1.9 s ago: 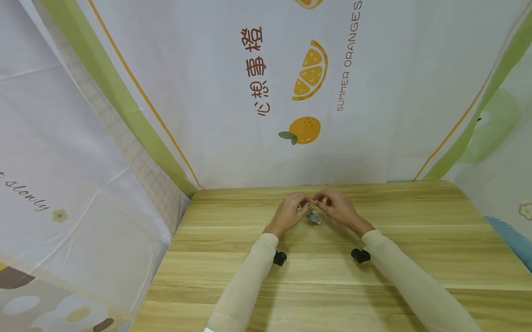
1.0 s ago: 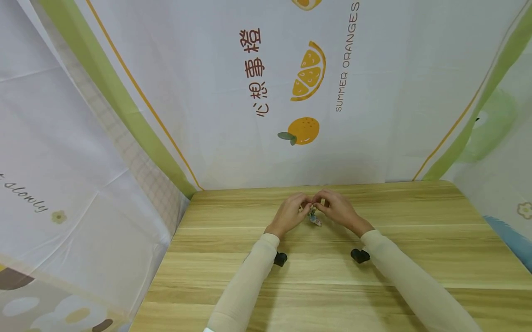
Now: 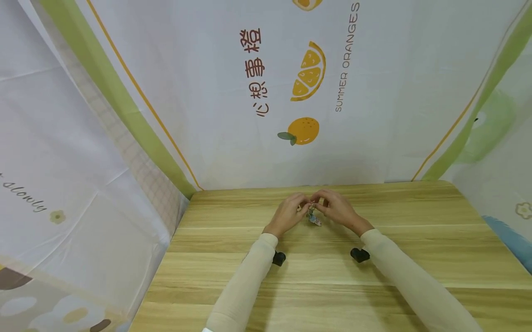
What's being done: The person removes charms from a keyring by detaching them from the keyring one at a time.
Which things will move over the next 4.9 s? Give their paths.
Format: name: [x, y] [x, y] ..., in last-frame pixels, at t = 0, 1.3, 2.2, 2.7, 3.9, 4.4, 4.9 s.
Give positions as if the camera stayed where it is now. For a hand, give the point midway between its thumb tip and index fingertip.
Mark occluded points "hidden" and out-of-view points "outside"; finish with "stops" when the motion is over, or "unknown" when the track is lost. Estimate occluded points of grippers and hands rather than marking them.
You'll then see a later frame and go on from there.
keyring with key and blue and pink charms: [313, 217] [312, 217] [308, 216] [303, 216] [296, 214] [294, 212] [293, 211]
small green charm with ring: hidden [314, 214] [320, 209] [323, 207] [344, 204] [349, 202] [357, 201]
left hand: [307, 206] [307, 207] [302, 205] [298, 203] [294, 201] [291, 199] [289, 198]
right hand: [308, 205] [312, 204] [320, 199] [322, 198] [342, 194] [349, 192] [357, 191]

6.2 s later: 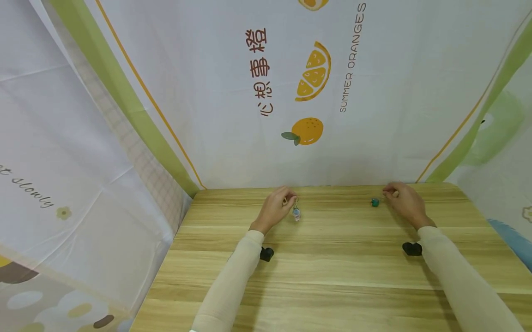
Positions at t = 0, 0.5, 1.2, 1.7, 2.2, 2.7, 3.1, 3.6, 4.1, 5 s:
right hand: [381, 193] [386, 198] [387, 202] [387, 202] [385, 199] [359, 193] [334, 196] [315, 203] [304, 204] [305, 200]

